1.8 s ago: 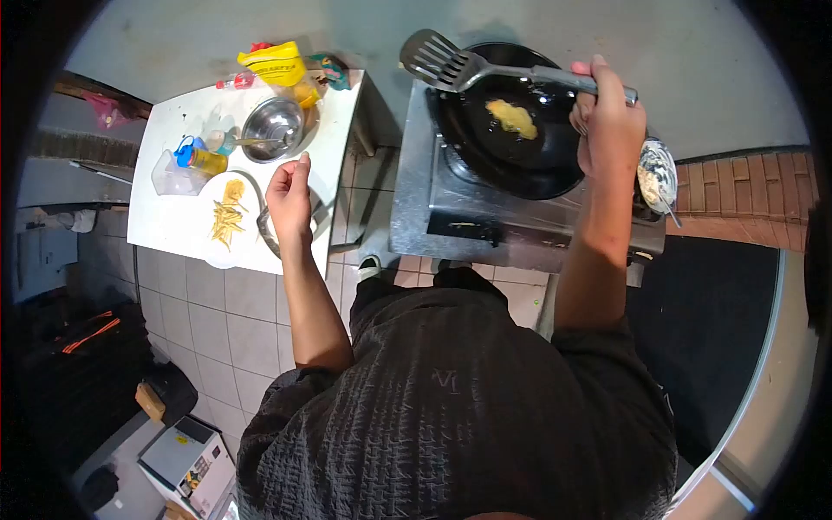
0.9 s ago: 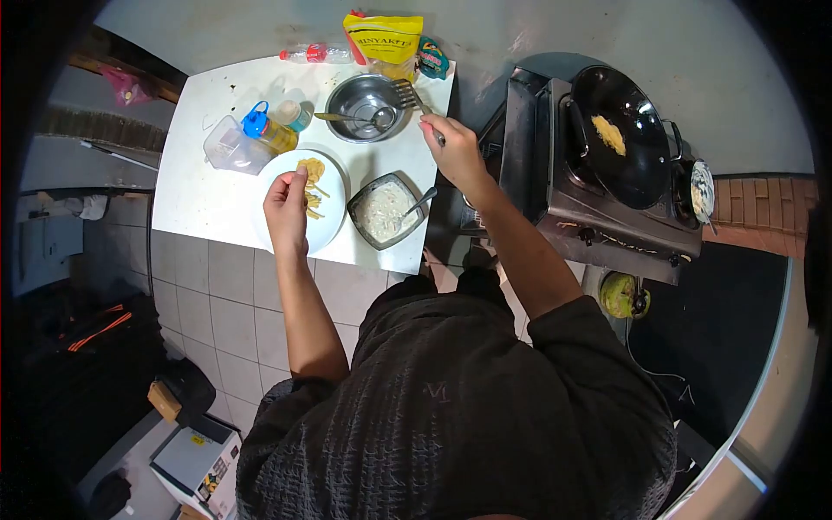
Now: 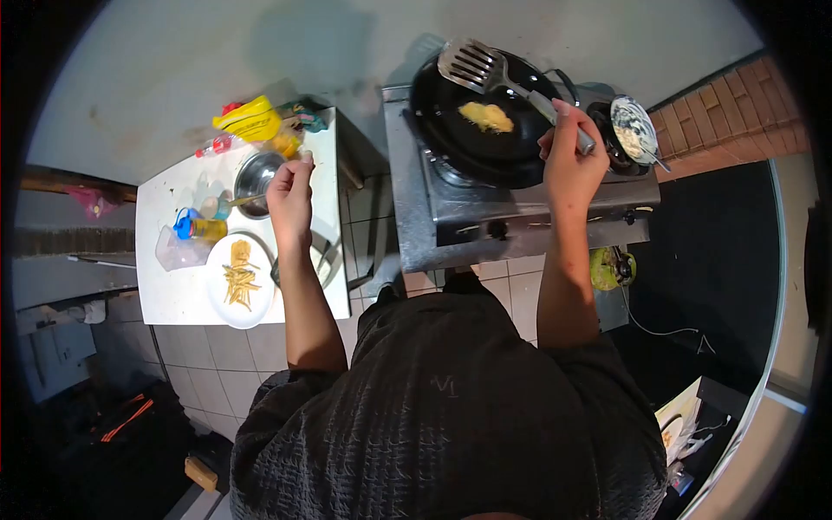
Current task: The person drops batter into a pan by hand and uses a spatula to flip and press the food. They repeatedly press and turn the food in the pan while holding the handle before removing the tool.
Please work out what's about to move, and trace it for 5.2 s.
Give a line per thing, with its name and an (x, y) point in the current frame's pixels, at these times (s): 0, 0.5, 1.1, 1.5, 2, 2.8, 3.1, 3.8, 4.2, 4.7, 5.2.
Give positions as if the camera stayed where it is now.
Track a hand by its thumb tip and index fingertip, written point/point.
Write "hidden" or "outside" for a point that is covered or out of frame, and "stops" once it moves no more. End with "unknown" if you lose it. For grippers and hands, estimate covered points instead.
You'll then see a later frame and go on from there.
slotted metal spatula: (508, 83) (548, 107) (550, 96) (544, 101) (540, 112) (541, 127) (545, 129) (559, 115) (535, 125) (533, 117) (542, 112)
yellow batter fritter: (486, 117) (484, 121) (485, 116) (485, 118) (484, 123) (491, 137) (498, 139) (514, 123) stops
left hand: (307, 155)/(313, 167) (402, 118)/(398, 133) (406, 116)/(403, 131) (402, 107)/(402, 129) (396, 113)/(402, 132) (360, 124)/(389, 129) (354, 119)/(383, 124) (362, 110)/(383, 121) (381, 98)/(388, 109) (385, 109)/(391, 118) (378, 115)/(389, 128)
right hand: (568, 107)/(556, 102) (566, 111)/(563, 108) (569, 106)/(567, 103) (563, 111)/(561, 109) (563, 103)/(562, 108) (571, 136)/(568, 135) (576, 154)/(575, 146) (574, 153)/(576, 139) (553, 154)/(557, 136) (554, 135)/(553, 127) (559, 124)/(558, 117)

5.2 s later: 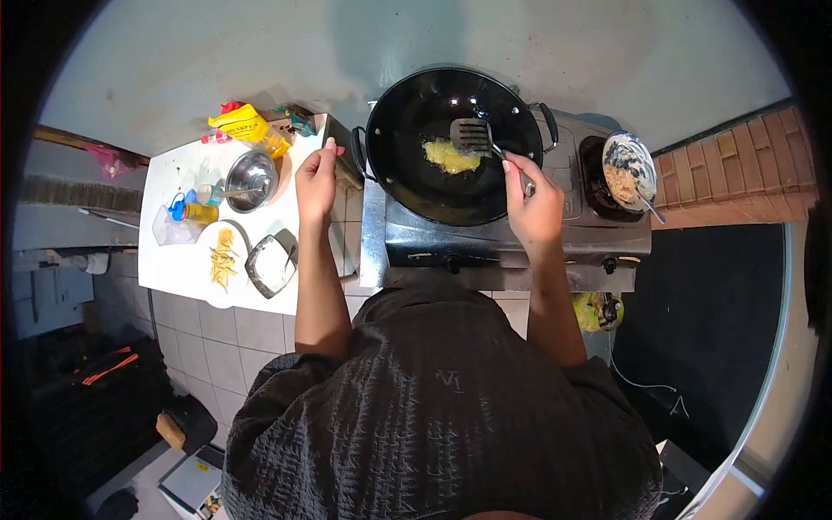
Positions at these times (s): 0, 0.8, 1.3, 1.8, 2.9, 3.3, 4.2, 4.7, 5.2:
slotted metal spatula: (493, 147) (488, 150) (505, 142) (493, 145) (482, 149) (475, 147) (487, 144) (483, 150) (473, 145)
yellow batter fritter: (451, 157) (458, 162) (455, 160) (447, 155) (428, 152) (428, 157) (442, 149) (441, 156) (446, 154)
left hand: (331, 140)/(344, 151) (342, 162)/(349, 169) (333, 159)/(340, 167) (333, 150)/(340, 157) (328, 149)/(335, 155) (321, 149)/(328, 155) (328, 148)/(334, 154) stops
right hand: (509, 162)/(512, 153) (511, 164)/(511, 157) (528, 159)/(527, 152) (515, 163)/(514, 157) (515, 154)/(516, 155) (504, 160)/(505, 155) (508, 154)/(509, 151) (505, 160)/(507, 155) (495, 165)/(497, 157)

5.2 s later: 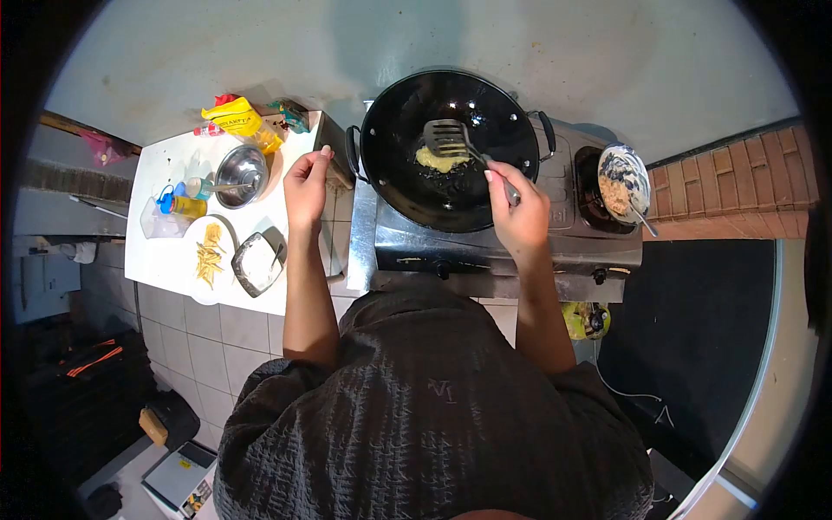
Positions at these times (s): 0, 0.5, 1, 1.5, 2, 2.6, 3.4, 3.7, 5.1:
slotted metal spatula: (471, 151) (511, 157) (499, 153) (481, 153) (503, 150) (503, 157) (511, 141) (493, 145) (493, 153)
left hand: (326, 148)/(332, 154) (322, 148)/(329, 154) (327, 149)/(332, 155) (329, 149)/(335, 154) (326, 150)/(332, 156) (321, 155)/(326, 161) (322, 154)/(328, 160) (321, 146)/(326, 149) (302, 157)/(311, 165)
right hand: (491, 172)/(495, 164) (531, 165)/(531, 161) (511, 165)/(514, 158) (499, 174)/(501, 167) (520, 162)/(522, 157) (519, 163)/(521, 161) (523, 178)/(525, 162) (502, 195)/(506, 181) (509, 190)/(512, 179)

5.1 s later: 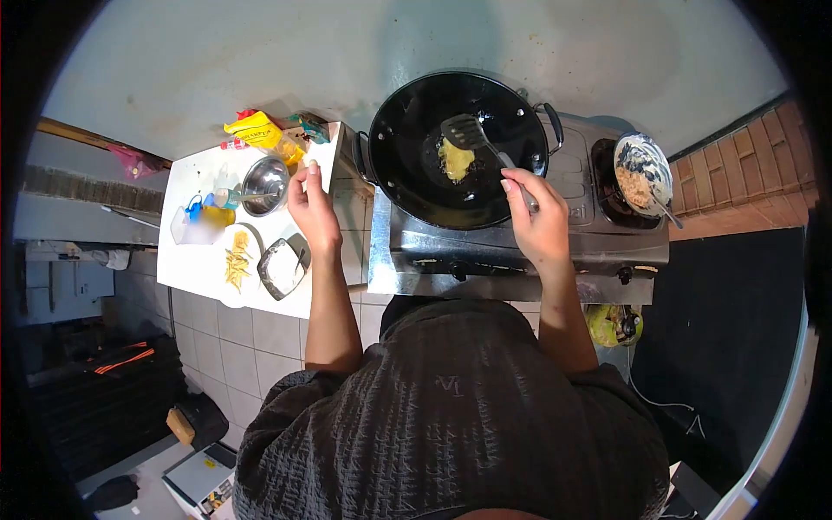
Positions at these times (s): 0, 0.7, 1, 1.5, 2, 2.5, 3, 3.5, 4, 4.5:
yellow batter fritter: (455, 159) (453, 157) (453, 162) (453, 157) (454, 157) (429, 170) (451, 163) (448, 161) (455, 163) (455, 165)
left hand: (309, 162)/(319, 169) (309, 147)/(314, 149) (323, 129)/(318, 135) (348, 136)/(347, 145) (348, 144)/(350, 152) (327, 147)/(331, 155) (329, 147)/(333, 157) (336, 150)/(339, 157) stops
right hand: (508, 180)/(510, 169) (508, 170)/(510, 159) (500, 170)/(502, 160) (523, 147)/(522, 145) (520, 107)/(525, 118) (496, 139)/(498, 141) (512, 146)/(513, 145) (504, 154)/(504, 151) (507, 153)/(507, 151) (500, 158)/(501, 156)

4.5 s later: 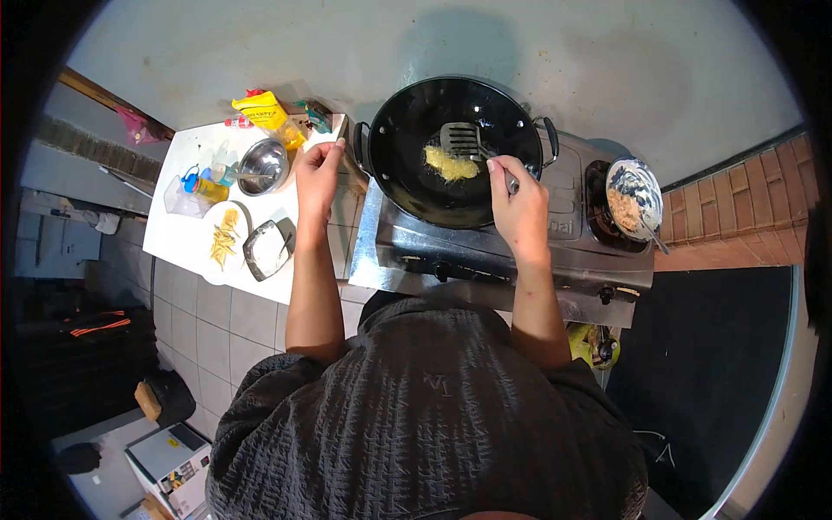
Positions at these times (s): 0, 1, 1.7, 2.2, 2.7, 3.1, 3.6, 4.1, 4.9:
slotted metal spatula: (482, 149) (475, 155) (493, 142) (478, 148) (480, 144) (500, 136) (483, 153) (474, 164) (484, 150)
right hand: (495, 161)/(497, 159) (493, 165)/(494, 163) (510, 156)/(511, 152) (493, 164)/(496, 162) (498, 166)/(500, 160) (523, 164)/(522, 152) (497, 164)/(499, 163) (489, 174)/(489, 167) (500, 148)/(503, 149)

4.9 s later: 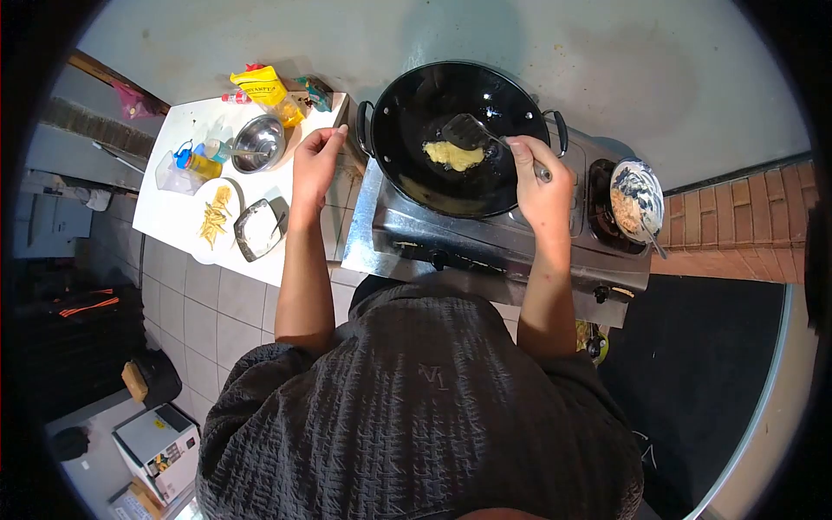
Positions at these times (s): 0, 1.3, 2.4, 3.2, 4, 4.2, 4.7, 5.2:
right hand: (512, 139)/(514, 140) (508, 142)/(509, 145) (555, 106)/(533, 127) (530, 133)/(521, 146) (520, 143)/(518, 149) (519, 145)/(515, 150) (537, 117)/(528, 129) (553, 143)/(534, 157)

